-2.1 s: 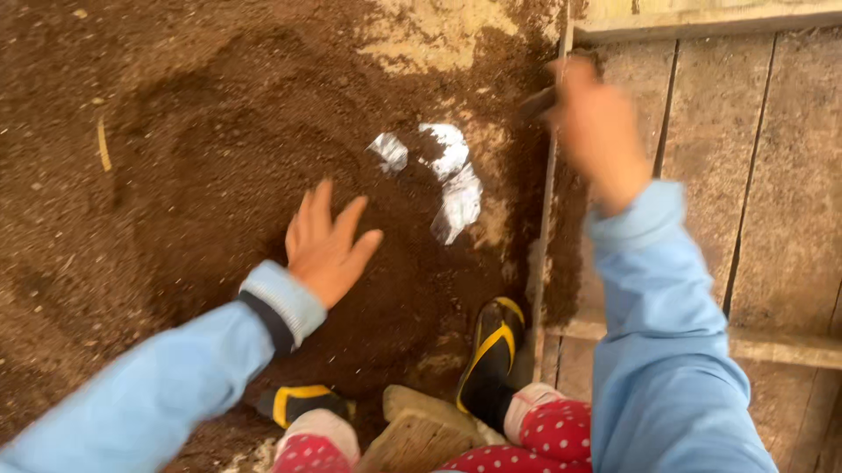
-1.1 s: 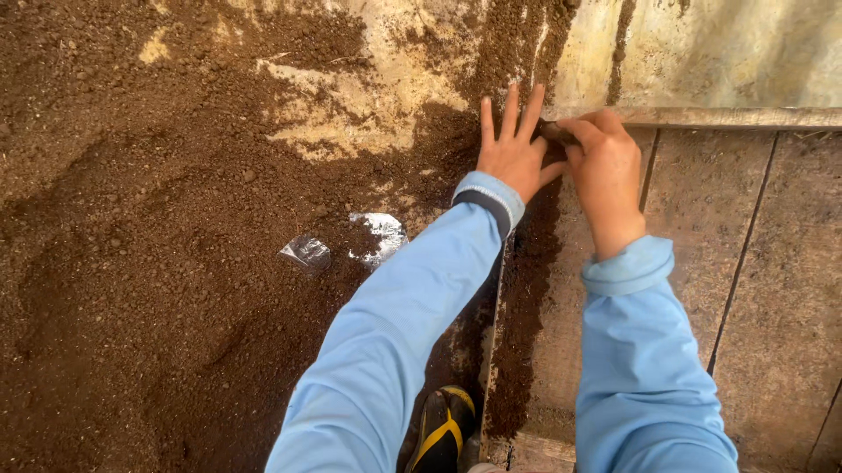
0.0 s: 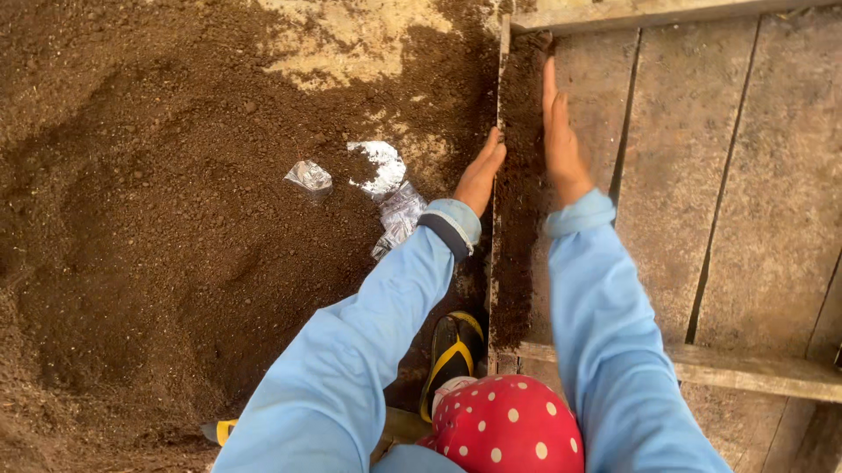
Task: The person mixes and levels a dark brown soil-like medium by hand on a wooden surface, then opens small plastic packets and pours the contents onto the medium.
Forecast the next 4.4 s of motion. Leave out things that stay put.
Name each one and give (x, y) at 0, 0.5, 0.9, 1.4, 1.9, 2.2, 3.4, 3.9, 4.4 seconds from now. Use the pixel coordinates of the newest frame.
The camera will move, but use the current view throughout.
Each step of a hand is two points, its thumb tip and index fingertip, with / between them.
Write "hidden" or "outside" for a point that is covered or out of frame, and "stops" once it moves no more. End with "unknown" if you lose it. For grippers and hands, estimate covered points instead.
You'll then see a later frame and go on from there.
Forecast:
small clear plastic bag: (309, 176) (309, 176) (309, 176) (309, 176) (309, 176) (309, 176) (295, 307) (256, 288) hidden
left hand: (501, 148)/(494, 130) (493, 183)/(497, 185) (460, 197)/(449, 188) outside outside outside (196, 389)/(196, 387) (201, 332)/(204, 322) (211, 321)/(206, 316)
right hand: (568, 112)/(550, 73) (553, 167)/(554, 137) (537, 272)/(537, 238) (527, 309)/(536, 281) (530, 297)/(531, 295) (449, 303)/(457, 264) (233, 355)/(239, 353) (281, 266)/(308, 242) (248, 235)/(241, 222)

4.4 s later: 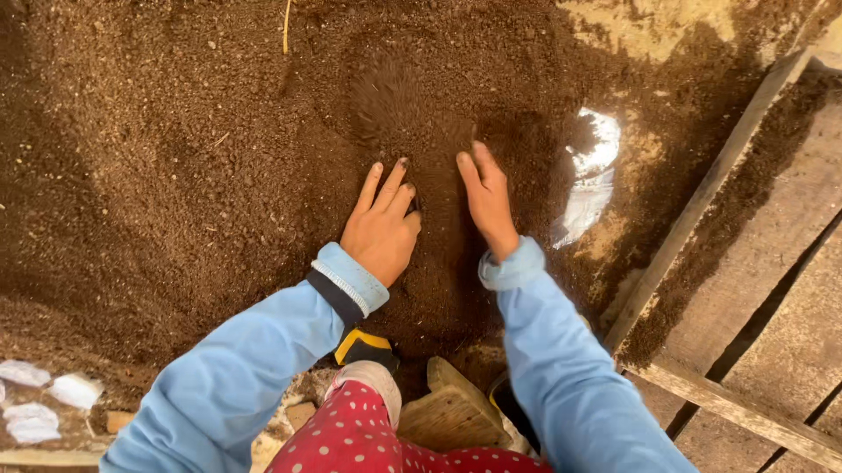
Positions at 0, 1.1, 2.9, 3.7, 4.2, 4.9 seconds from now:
small clear plastic bag: hidden (382, 192) (415, 216) (692, 353) (681, 363) (663, 380)
left hand: (414, 226)/(408, 220) (388, 229)/(388, 220) (403, 225)/(404, 212) (486, 268)/(503, 245) (491, 283)/(520, 275) (503, 279)/(497, 277)
right hand: (473, 157)/(465, 142) (494, 139)/(453, 112) (417, 221)/(418, 201) (679, 355)/(685, 337) (650, 364)/(659, 360) (510, 286)/(512, 269)

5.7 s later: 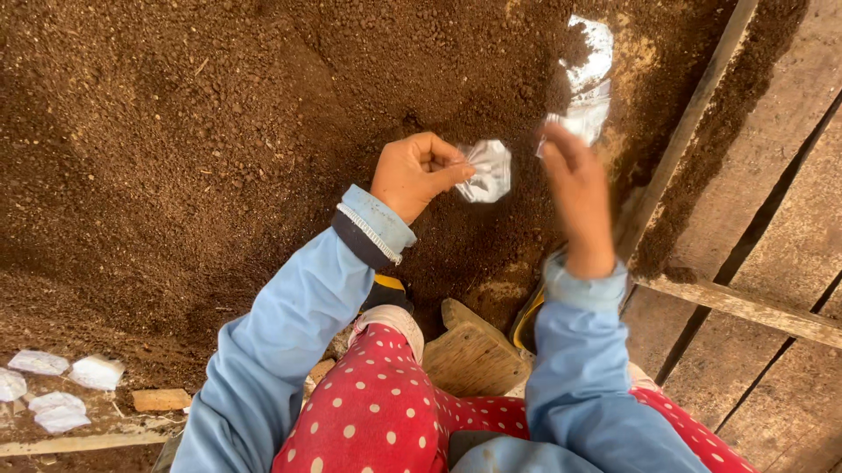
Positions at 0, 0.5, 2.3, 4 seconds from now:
small clear plastic bag: (483, 171) (471, 172) (372, 128) (410, 134)
left hand: (468, 166)/(457, 155) (462, 181)/(460, 182) (355, 140)/(375, 121) (384, 149)/(405, 132)
right hand: (534, 149)/(542, 132) (456, 176)/(461, 173) unknown

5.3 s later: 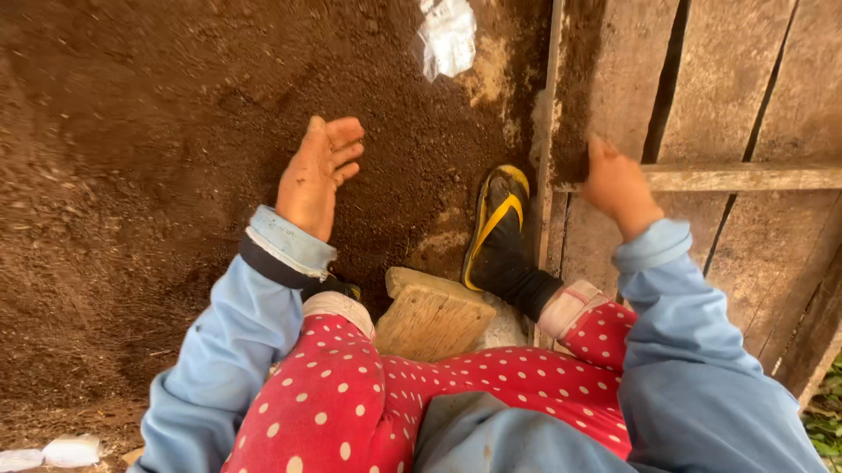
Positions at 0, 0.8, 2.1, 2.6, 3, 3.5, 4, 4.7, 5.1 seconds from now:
small clear plastic bag: hidden (337, 112) hidden (204, 118) (201, 109) (198, 97) (241, 101) (242, 140) (370, 135)
left hand: (315, 120)/(358, 116) (339, 133)/(305, 87) (247, 140)/(240, 116) (216, 135)/(223, 133) (185, 135)/(193, 141) (218, 152)/(215, 111) (255, 145)/(255, 132) (201, 97)/(226, 97) (312, 120)/(310, 86)
right hand: (591, 181)/(594, 148) (343, 107)/(341, 109) (310, 29)/(305, 8) outside unknown

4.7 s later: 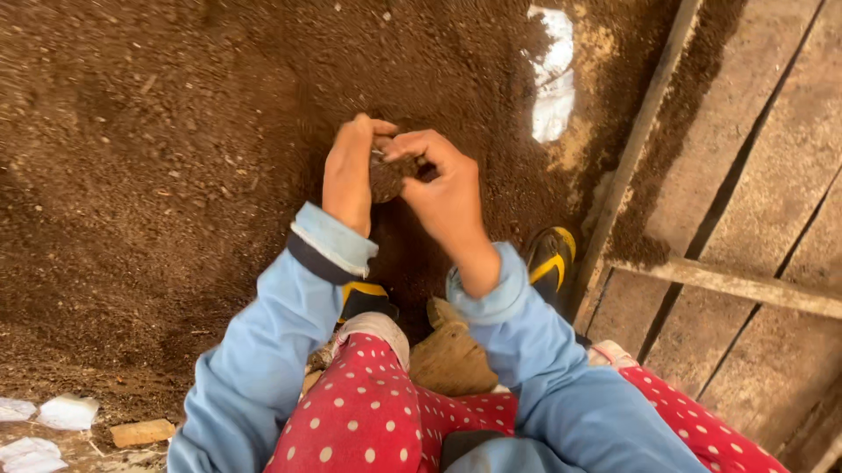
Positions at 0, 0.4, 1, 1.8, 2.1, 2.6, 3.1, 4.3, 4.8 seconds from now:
small clear plastic bag: (388, 168) (500, 192) hidden hidden hidden hidden hidden hidden hidden
small clear plastic bag: hidden hidden hidden (507, 180) (458, 163) (406, 110) (436, 184) (397, 171) (357, 105)
small clear plastic bag: hidden hidden hidden hidden hidden hidden (460, 125) (517, 57) (517, 57)
left hand: (361, 123)/(374, 126) (449, 165)/(446, 134) (465, 159)/(495, 165) (499, 177)/(492, 155) (450, 153)/(437, 183) (384, 110)/(391, 115) (435, 188)/(438, 191) (380, 183)/(383, 180) (383, 159)/(378, 176)
right hand: (406, 177)/(391, 148) (506, 206)/(520, 156) (645, 244)/(652, 227) (505, 180)/(511, 158) (461, 173)/(464, 176) (533, 103)/(552, 95) (468, 130)/(471, 128) (475, 197)/(495, 175) (438, 69)/(412, 56)

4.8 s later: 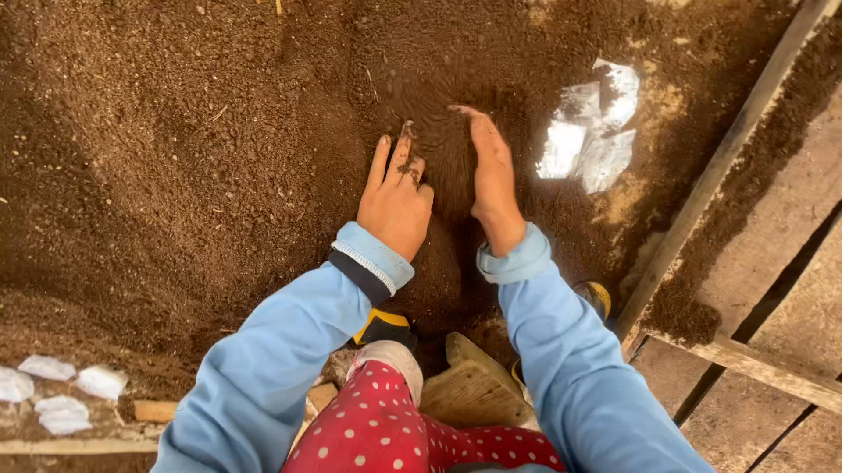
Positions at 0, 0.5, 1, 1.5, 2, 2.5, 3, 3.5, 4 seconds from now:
small clear plastic bag: (408, 135) (411, 151) (414, 170) (422, 174) (429, 177) (425, 211) (636, 252) hidden hidden
small clear plastic bag: (580, 102) (580, 102) (580, 102) (580, 102) (580, 102) (580, 102) (580, 102) (580, 102) (563, 101)
left hand: (425, 191)/(418, 206) (414, 189)/(413, 200) (406, 200)/(408, 191) (421, 196)/(434, 160) (420, 210)/(426, 171) (408, 169)/(432, 170) (497, 210)/(509, 191) (496, 206)/(527, 216) (517, 220)/(523, 175)
right hand: (494, 112)/(470, 95) (502, 101)/(478, 85) (394, 49)/(376, 42) (470, 194)/(473, 147) (472, 191)/(464, 173) (440, 213)/(432, 188) (629, 267)/(644, 237) (695, 300)/(703, 296) (555, 119)/(561, 120)

